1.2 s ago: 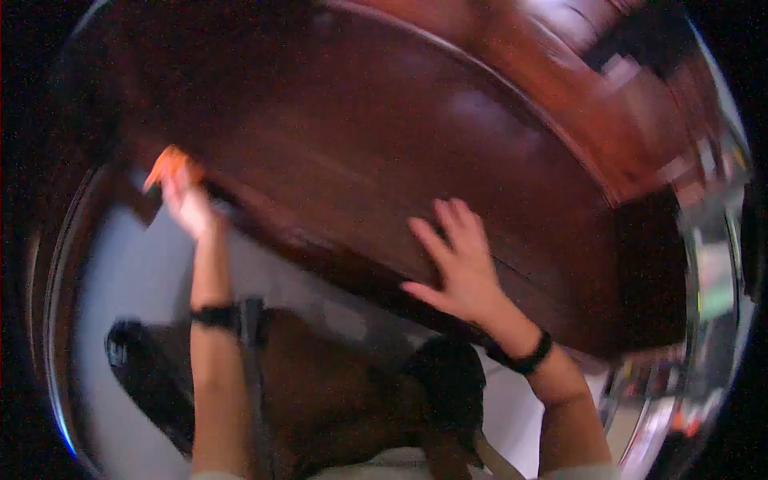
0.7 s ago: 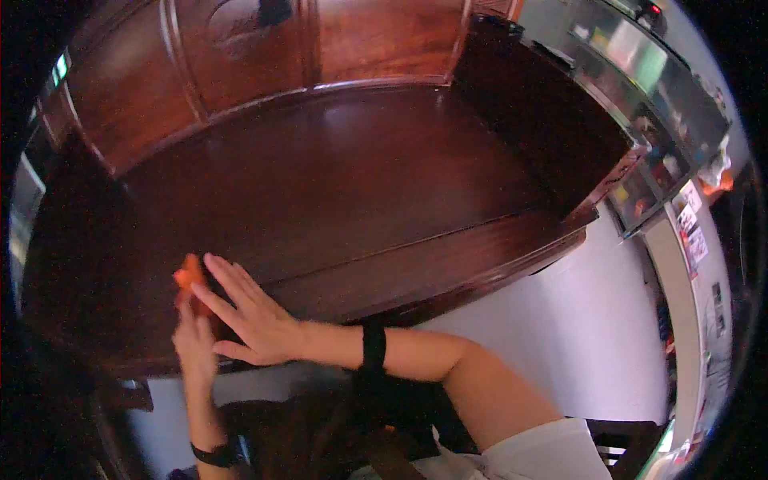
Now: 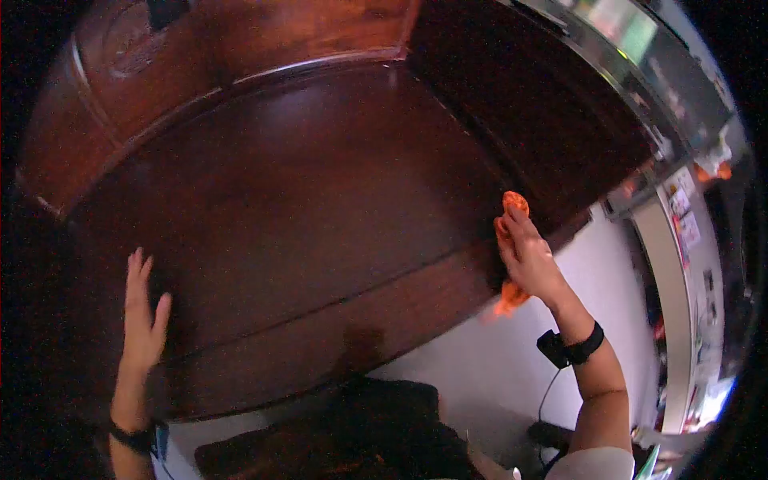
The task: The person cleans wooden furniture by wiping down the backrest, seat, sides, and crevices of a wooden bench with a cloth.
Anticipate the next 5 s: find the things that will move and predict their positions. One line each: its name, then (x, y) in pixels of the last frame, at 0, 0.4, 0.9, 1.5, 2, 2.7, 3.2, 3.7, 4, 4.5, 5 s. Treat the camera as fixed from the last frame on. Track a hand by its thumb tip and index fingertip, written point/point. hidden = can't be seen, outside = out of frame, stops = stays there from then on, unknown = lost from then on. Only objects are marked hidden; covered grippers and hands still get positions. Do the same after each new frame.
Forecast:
orange cleaning cloth: (514, 240) (398, 121) (340, 87) (407, 111) (335, 32) (470, 364) (377, 246) (298, 79) (166, 115) (55, 222) hidden
left hand: (164, 292)/(149, 254) (203, 214)/(188, 177) (218, 214)/(201, 175) (165, 203)/(154, 169) (133, 210)/(126, 179) (116, 225)/(110, 193) (119, 226)/(111, 194) (121, 231)/(115, 203) (106, 226)/(108, 205) unknown
right hand: (503, 240)/(505, 208) (382, 112)/(364, 97) (338, 69)/(333, 62) (407, 87)/(405, 72) (323, 20)/(322, 16) (440, 305)/(439, 290) (352, 294)/(356, 260) (268, 90)/(281, 90) (158, 122)/(167, 104) (60, 227)/(53, 227) unknown

